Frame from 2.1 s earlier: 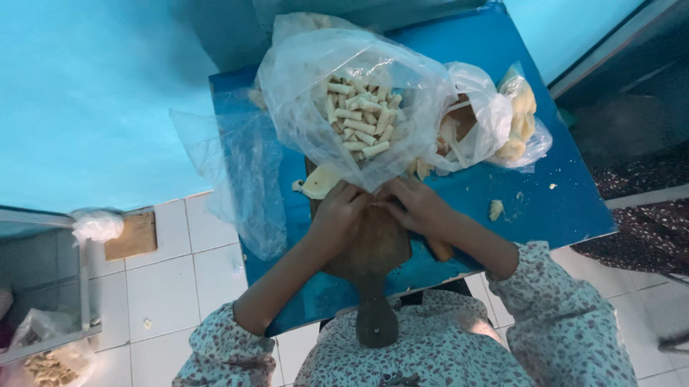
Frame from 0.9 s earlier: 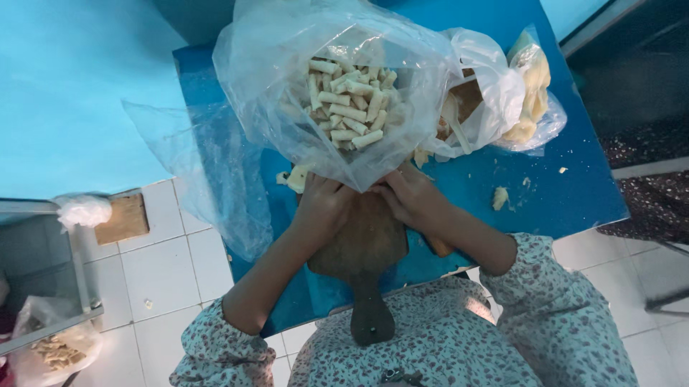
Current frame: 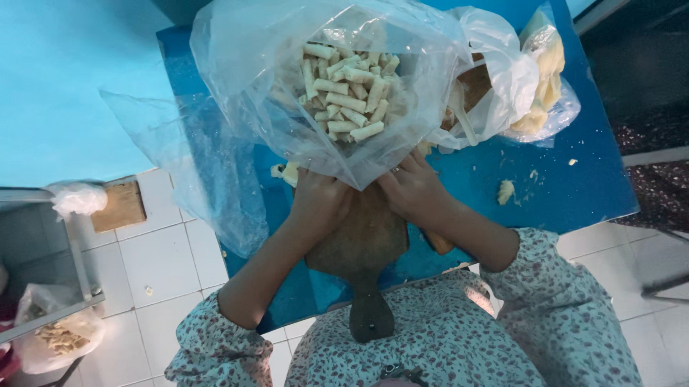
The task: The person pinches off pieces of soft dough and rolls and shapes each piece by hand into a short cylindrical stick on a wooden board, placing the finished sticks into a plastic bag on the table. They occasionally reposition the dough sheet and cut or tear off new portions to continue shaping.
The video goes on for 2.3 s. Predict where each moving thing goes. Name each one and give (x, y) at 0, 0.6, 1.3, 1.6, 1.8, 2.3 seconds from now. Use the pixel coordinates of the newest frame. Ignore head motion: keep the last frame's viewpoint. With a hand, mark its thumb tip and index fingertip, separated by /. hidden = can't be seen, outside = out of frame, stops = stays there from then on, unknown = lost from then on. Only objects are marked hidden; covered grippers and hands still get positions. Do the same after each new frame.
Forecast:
stack of pale dough sheets: (291, 173) (291, 173) (291, 173) (291, 173) (291, 173) (316, 181)
left hand: (350, 190)/(357, 169) (346, 180)/(347, 164) (333, 162)/(330, 153) (323, 151)/(324, 141) (324, 147)/(325, 138) (315, 132)/(295, 121)
right hand: (387, 184)/(371, 162) (385, 184)/(372, 163) (376, 169)/(362, 149) (369, 162)/(352, 140) (370, 161)/(358, 142) (381, 108)/(390, 85)

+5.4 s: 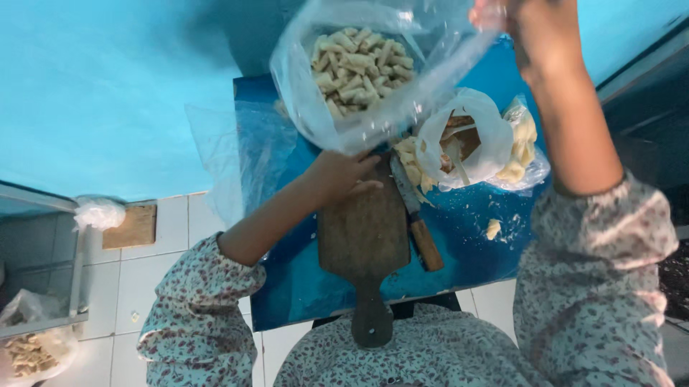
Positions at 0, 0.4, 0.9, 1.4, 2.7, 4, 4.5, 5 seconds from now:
large clear plastic bag of dough sticks: (371, 70) (384, 110) stops
empty clear plastic bag: (239, 156) (239, 156) (259, 175) (272, 106) (262, 114) stops
stack of pale dough sheets: hidden (329, 189) (329, 189) (329, 189) (359, 234) (359, 243) (317, 252) (309, 258)
left hand: (378, 187)/(377, 158) (324, 205)/(320, 201) (257, 186)/(227, 146) (277, 120)/(267, 94) (356, 249)/(362, 238) (350, 249)/(354, 229) (316, 245)/(299, 228) (376, 248)/(370, 244)
right hand: (488, 17)/outside (504, 115)/(566, 64) (383, 235)/(373, 225) (362, 210)/(353, 192) (364, 255)/(375, 234) (379, 233)/(389, 208) (411, 221)/(424, 207) (384, 248)/(401, 224)

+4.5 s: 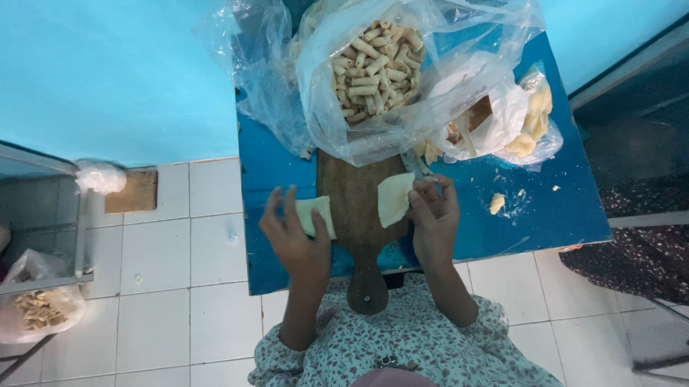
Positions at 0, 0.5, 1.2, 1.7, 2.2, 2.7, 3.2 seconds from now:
single square dough sheet: (394, 199) (384, 200) (384, 203) (395, 195) (368, 183) (368, 162) (379, 163)
single square dough sheet: hidden hidden (357, 206) (352, 221) (347, 236) (347, 236) (357, 222)
left hand: (316, 215)/(299, 196) (376, 219)/(370, 216) (335, 207)/(342, 207) (351, 214)/(362, 203) (360, 186)/(365, 184) (354, 152)/(354, 135) (362, 175)/(356, 174)
right hand: (413, 194)/(427, 180) (384, 221)/(402, 197) (406, 203)/(415, 188) (393, 219)/(396, 215) (378, 192)/(392, 161) (382, 155)/(387, 138) (367, 230)/(366, 207)

